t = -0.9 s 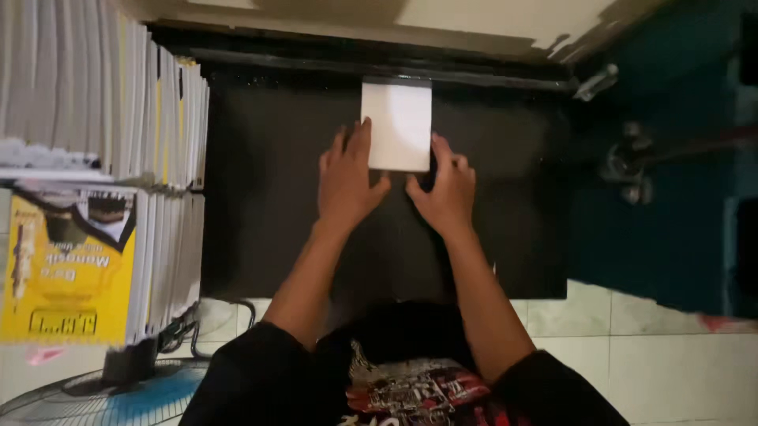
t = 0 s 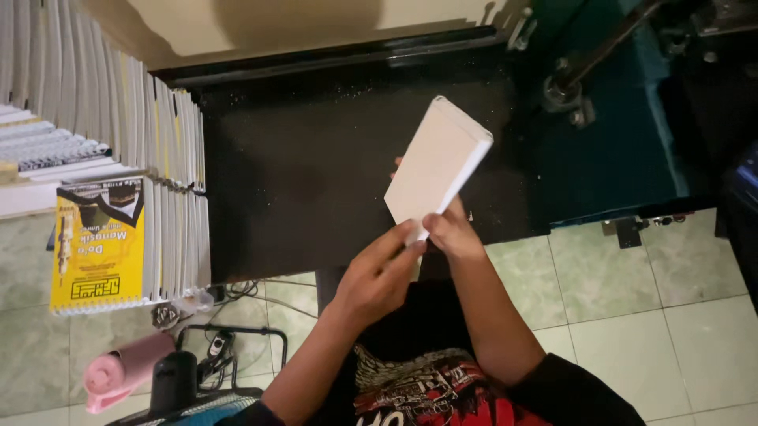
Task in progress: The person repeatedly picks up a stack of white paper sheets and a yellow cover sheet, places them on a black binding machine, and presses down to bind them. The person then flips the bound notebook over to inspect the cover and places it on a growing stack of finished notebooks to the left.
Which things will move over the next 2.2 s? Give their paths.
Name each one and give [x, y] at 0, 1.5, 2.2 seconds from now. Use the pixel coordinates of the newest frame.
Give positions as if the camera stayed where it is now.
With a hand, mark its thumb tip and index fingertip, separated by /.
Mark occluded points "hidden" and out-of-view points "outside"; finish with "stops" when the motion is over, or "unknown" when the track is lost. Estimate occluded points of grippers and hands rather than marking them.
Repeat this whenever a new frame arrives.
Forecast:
spiral notebook with white and yellow covers: [437, 166] [440, 212] [400, 237]
left hand: [414, 270]/[424, 252] [383, 299]/[381, 275] [290, 153]/[188, 162]
right hand: [423, 236]/[416, 170] [419, 301]/[430, 215] [438, 314]/[388, 220]

